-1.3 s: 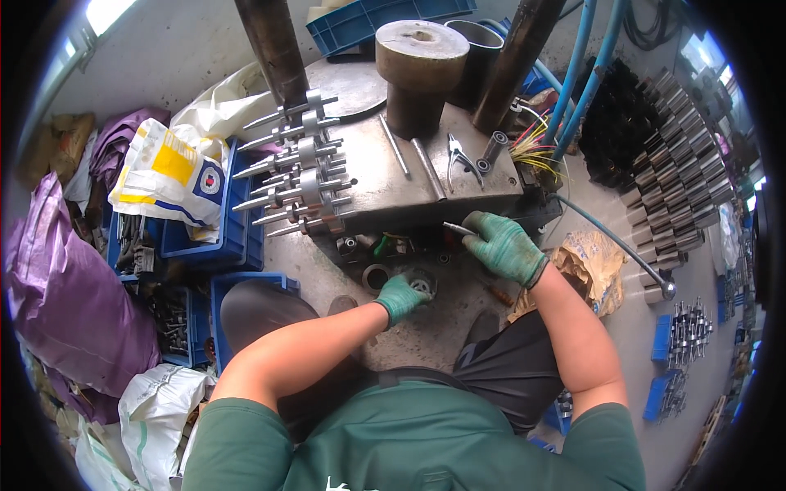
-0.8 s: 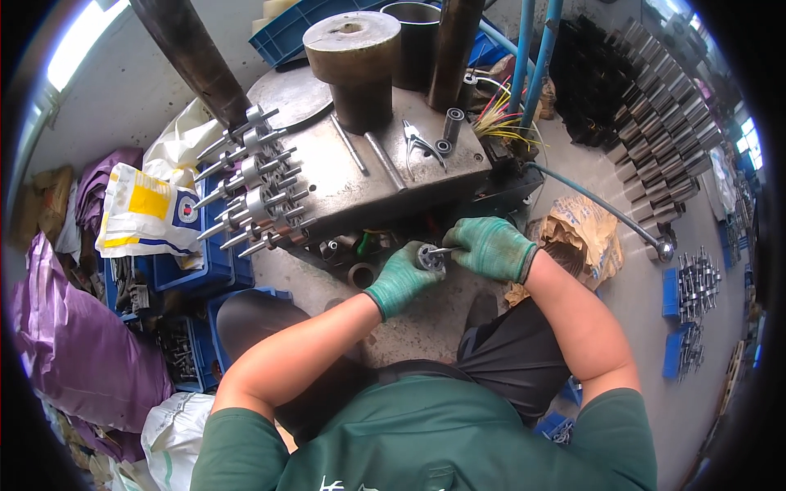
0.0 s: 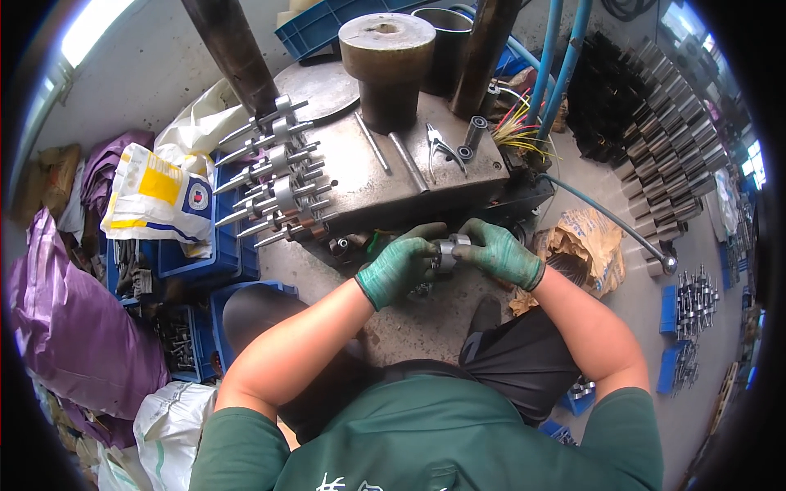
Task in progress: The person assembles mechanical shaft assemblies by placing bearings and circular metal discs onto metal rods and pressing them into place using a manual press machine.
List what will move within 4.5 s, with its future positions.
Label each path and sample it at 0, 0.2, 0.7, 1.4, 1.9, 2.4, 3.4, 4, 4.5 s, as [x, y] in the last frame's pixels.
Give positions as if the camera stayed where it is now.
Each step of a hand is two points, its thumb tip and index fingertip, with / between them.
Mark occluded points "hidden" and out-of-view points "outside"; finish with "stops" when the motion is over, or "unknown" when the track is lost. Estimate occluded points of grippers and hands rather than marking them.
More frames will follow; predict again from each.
thin steel shaft: [454, 250] [469, 259] hidden hidden [465, 254] [461, 238] [454, 215] [430, 223] [397, 81]
thick perforated metal disc: [459, 247] [461, 259] [447, 269] [470, 224] [454, 210] [480, 153] [397, 22] [392, 26] [392, 26]
perforated metal disc: [442, 255] [438, 263] [418, 246] [395, 228] stops
long steel sleeve tube: [408, 162] [408, 162] [408, 162] [408, 162] [408, 162] [408, 162] [408, 162] [409, 161] [336, 44]
blue press lever with metal knob: [610, 215] [610, 215] [610, 215] [610, 215] [610, 215] [610, 215] [610, 215] [615, 219] [642, 201]
left hand: [442, 252]/[450, 231] [452, 260]/[453, 254] [458, 279]/[439, 264] [391, 221]/[390, 220] [453, 264]/[454, 244] [470, 257]/[468, 246] [460, 212]/[453, 213] [437, 224]/[436, 218] [403, 75]/[384, 43]
right hand: [453, 254]/[457, 240] [455, 279]/[459, 244] [462, 293]/[464, 272] [464, 248]/[468, 214] [451, 231]/[449, 192] [477, 166]/[484, 131] [399, 28]/[412, 12] [624, 211]/[622, 191] [656, 173]/[662, 153]

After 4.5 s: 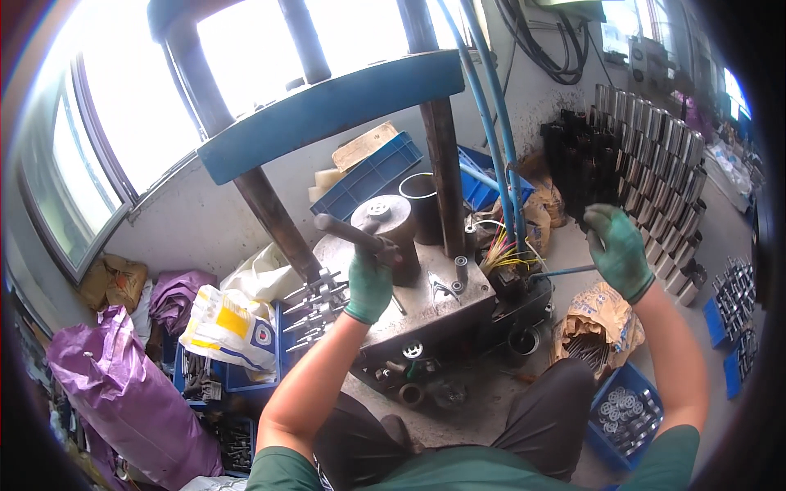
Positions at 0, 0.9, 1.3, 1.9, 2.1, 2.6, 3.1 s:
thin steel shaft: [388, 253] [367, 191] [362, 184] [371, 182] [367, 183] [369, 185] [374, 184]
long steel sleeve tube: [348, 233] [347, 142] [343, 141] [355, 140] [353, 142] [356, 144] [361, 142]
blue press lever with metal knob: [582, 268] [572, 248] [575, 300] [568, 309] [568, 309] [568, 308] [570, 244]
left hand: [390, 249]/[376, 228] [371, 182]/[365, 174] [375, 187]/[371, 189] [379, 186]/[377, 191] stops
right hand: [593, 236]/[588, 218] [568, 203]/[573, 200] [595, 340]/[587, 325] [588, 357]/[593, 356] [590, 353]/[593, 350] [596, 352]/[591, 347] [578, 179]/[577, 164]

